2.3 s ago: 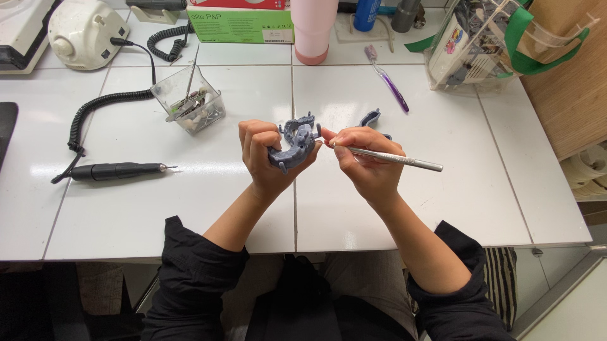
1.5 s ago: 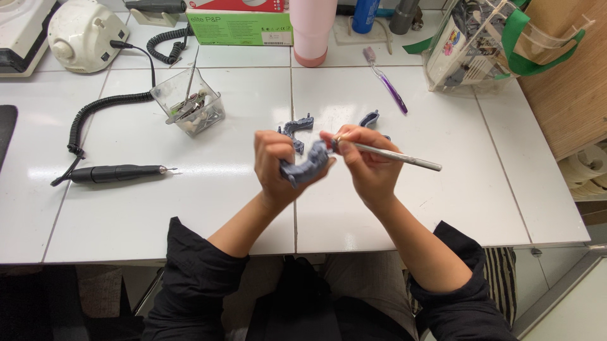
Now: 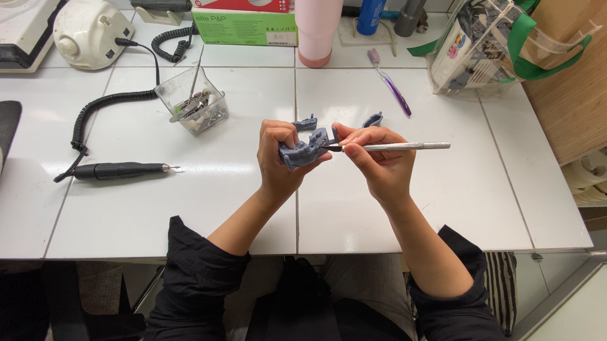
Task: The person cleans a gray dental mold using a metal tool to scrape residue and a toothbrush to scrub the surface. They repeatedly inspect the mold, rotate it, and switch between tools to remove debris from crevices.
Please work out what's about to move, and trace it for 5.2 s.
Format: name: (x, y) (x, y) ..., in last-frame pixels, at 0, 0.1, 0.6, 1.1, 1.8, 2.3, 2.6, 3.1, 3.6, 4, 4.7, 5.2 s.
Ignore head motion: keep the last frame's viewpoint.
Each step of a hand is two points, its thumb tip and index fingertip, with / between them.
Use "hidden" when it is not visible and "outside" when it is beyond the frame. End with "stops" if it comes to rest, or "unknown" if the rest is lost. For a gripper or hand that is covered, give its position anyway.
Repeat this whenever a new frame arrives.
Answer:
gray dental mold with teeth: (305, 153) (306, 153) (307, 154) (307, 153) (314, 127) (308, 125) (304, 124) (303, 123) (307, 127) (310, 132) (314, 138) (312, 149)
silver metal scalpel: (387, 147) (385, 146) (383, 140) (383, 141) (405, 122) (404, 129) (384, 142) (378, 152) (398, 138) (390, 141) (406, 141) (390, 174)
left hand: (333, 157)/(293, 144) (333, 157)/(293, 144) (335, 156)/(295, 144) (335, 154)/(296, 144) (326, 138)/(305, 123) (313, 133)/(303, 122) (309, 133)/(301, 122) (306, 135)/(283, 123) (310, 134)/(304, 126) (318, 135)/(307, 123) (320, 148)/(309, 130) (313, 160)/(295, 135)
right hand: (348, 144)/(349, 145) (348, 145)/(349, 146) (356, 139)/(356, 138) (355, 140)/(355, 140) (396, 109)/(388, 109) (381, 121)/(384, 110) (353, 142)/(353, 136) (342, 148)/(343, 148) (371, 127)/(371, 124) (360, 132)/(358, 129) (376, 128)/(376, 126) (343, 157)/(346, 153)

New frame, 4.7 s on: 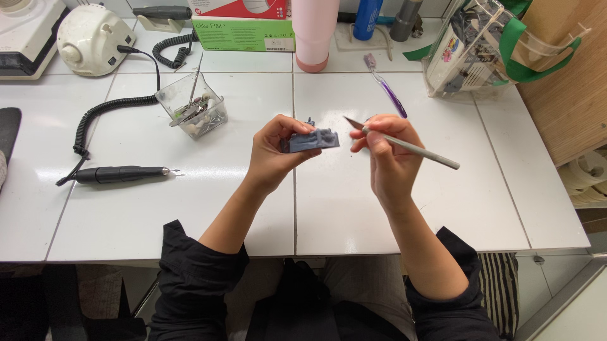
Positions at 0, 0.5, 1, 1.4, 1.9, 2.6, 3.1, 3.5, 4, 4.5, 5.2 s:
gray dental mold with teeth: (312, 141) (310, 153) (309, 155) (309, 154) (307, 153) (279, 113) (274, 111) (284, 110) (289, 109) (284, 104) (276, 97)
silver metal scalpel: (402, 144) (387, 176) (383, 177) (384, 178) (382, 178) (384, 131) (374, 118) (362, 92) (303, 44) (218, 71) (227, 84)
left hand: (318, 151)/(308, 134) (311, 163)/(294, 138) (312, 165)/(295, 140) (313, 164)/(296, 141) (312, 163)/(296, 140) (284, 112)/(279, 100) (287, 117)/(274, 91) (288, 122)/(285, 101) (297, 117)/(286, 104) (311, 133)/(312, 122) (268, 101)/(264, 100)
right hand: (373, 131)/(372, 129) (340, 160)/(343, 156) (337, 162)/(339, 160) (339, 160)/(341, 159) (337, 161)/(340, 160) (363, 121)/(362, 114) (359, 108)/(359, 102) (353, 83)/(347, 80) (311, 42)/(308, 37) (214, 67)/(227, 55) (301, 63)/(300, 52)

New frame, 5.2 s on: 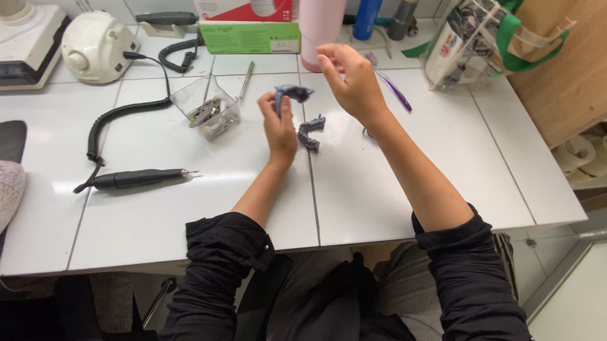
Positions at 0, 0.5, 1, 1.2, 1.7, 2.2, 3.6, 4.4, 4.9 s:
gray dental mold with teeth: (292, 94) (342, 137) (340, 127) (338, 125) (325, 120) (324, 117) (278, 78) (288, 84) (325, 122)
gray horseshoe-shaped dental mold: (367, 133) (367, 133) (367, 133) (367, 133) (367, 133) (367, 133) (416, 99) (418, 110) (374, 122)
silver metal scalpel: (245, 82) (254, 71) (228, 34) (205, 55) (204, 102) (204, 107) (221, 94) stops
left hand: (285, 98)/(280, 97) (337, 143)/(324, 134) (340, 138)/(324, 124) (337, 137)/(320, 124) (325, 129)/(307, 118) (322, 127)/(306, 115) (287, 98)/(275, 85) (295, 105)/(284, 92) (330, 143)/(322, 126)
right hand: (322, 59)/(320, 49) (263, 78)/(249, 73) (240, 40)/(239, 32) (208, 54)/(203, 48) (214, 89)/(208, 93) (218, 102)/(209, 100) (415, 116)/(404, 107) (407, 134)/(404, 121) (372, 143)/(369, 129)

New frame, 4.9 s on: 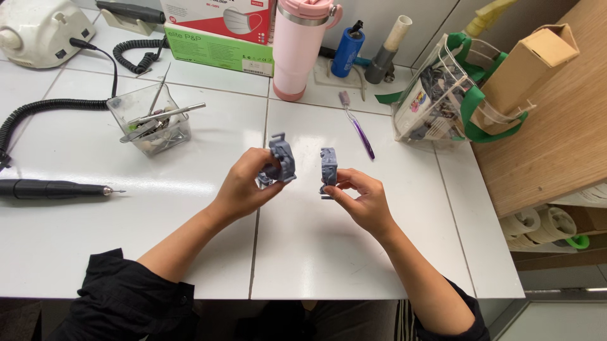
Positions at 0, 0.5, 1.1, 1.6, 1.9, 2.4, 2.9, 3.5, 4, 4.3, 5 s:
gray dental mold with teeth: (282, 160) (260, 148) (254, 145) (281, 172) (294, 179) (300, 190) (301, 187) (300, 188) (301, 189) (301, 185) (295, 201)
gray horseshoe-shaped dental mold: (329, 170) (343, 168) (328, 178) (336, 180) (327, 190) (315, 193) (315, 189) (314, 190) (314, 191) (315, 190) (316, 201)
left hand: (284, 183)/(277, 164) (273, 168)/(248, 120) (254, 149)/(235, 138) (278, 177)/(275, 153) (292, 193)/(296, 162) (295, 203)/(303, 174) (295, 201)/(303, 173) (296, 200)/(303, 173) (297, 201)/(304, 173) (308, 222)/(304, 178) (299, 212)/(304, 182)
right hand: (326, 190)/(325, 175) (335, 183)/(355, 142) (328, 188)/(326, 157) (334, 178)/(330, 171) (328, 188)/(323, 176) (319, 191)/(319, 175) (319, 188)/(320, 171) (319, 189)/(320, 173) (317, 190)/(318, 176) (320, 188)/(323, 175) (307, 211)/(311, 185)

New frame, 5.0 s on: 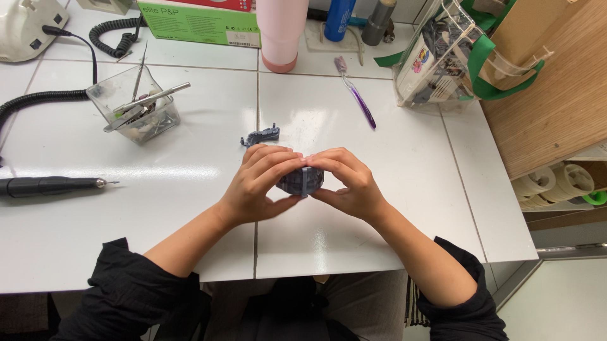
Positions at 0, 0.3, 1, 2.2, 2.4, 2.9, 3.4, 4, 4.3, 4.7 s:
gray dental mold with teeth: (293, 181) (293, 181) (295, 180) (262, 138) (250, 135) (237, 127) (241, 127) (233, 123) (250, 109) (251, 111)
gray horseshoe-shaped dental mold: (311, 180) (311, 180) (306, 170) (258, 149) (245, 143) (233, 135) (237, 134) (229, 131) (255, 119) (259, 121)
purple toothbrush: (355, 92) (355, 92) (355, 92) (338, 106) (310, 131) (302, 145) (300, 138) (291, 147) (298, 133) (302, 135)
left hand: (298, 192)/(300, 160) (298, 186)/(300, 165) (298, 189)/(299, 167) (268, 151)/(255, 131) (256, 144)/(240, 128) (251, 135)/(224, 124) (252, 134)/(229, 125) (252, 131)/(225, 114) (259, 130)/(230, 105) (256, 131)/(226, 115)
right hand: (306, 190)/(308, 163) (308, 189)/(308, 163) (306, 184)/(306, 156) (353, 125)/(349, 136) (332, 151)/(325, 134) (321, 160)/(314, 150) (316, 153)/(311, 141) (312, 161)/(304, 148) (315, 154)/(310, 137) (313, 152)/(309, 141)

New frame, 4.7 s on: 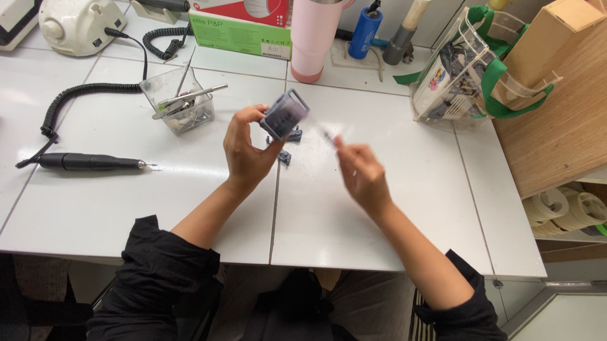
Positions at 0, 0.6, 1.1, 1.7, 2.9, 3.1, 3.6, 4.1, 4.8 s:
gray dental mold with teeth: (283, 111) (279, 100) (282, 105) (285, 102) (280, 124) (278, 125) (281, 126) (283, 122) (286, 122)
gray horseshoe-shaped dental mold: (288, 120) (285, 109) (288, 113) (290, 112) (279, 134) (276, 135) (279, 135) stops
purple toothbrush: (327, 135) (367, 101) (322, 139) (360, 108) (336, 134) (336, 131) (322, 137) (310, 146) (313, 148)
left hand: (284, 129)/(260, 113) (287, 123)/(261, 105) (286, 127)/(265, 107) (289, 126)/(269, 106) (291, 139)/(278, 114) (287, 138)/(279, 115) (293, 142)/(263, 90) (290, 138)/(275, 101) (286, 138)/(281, 107)
right hand: (336, 153)/(333, 141) (369, 131)/(371, 113) (339, 156)/(337, 147) (363, 137)/(357, 126) (342, 150)/(340, 132) (342, 152)/(341, 132) (331, 157)/(327, 137) (326, 162)/(317, 145) (328, 161)/(322, 147)

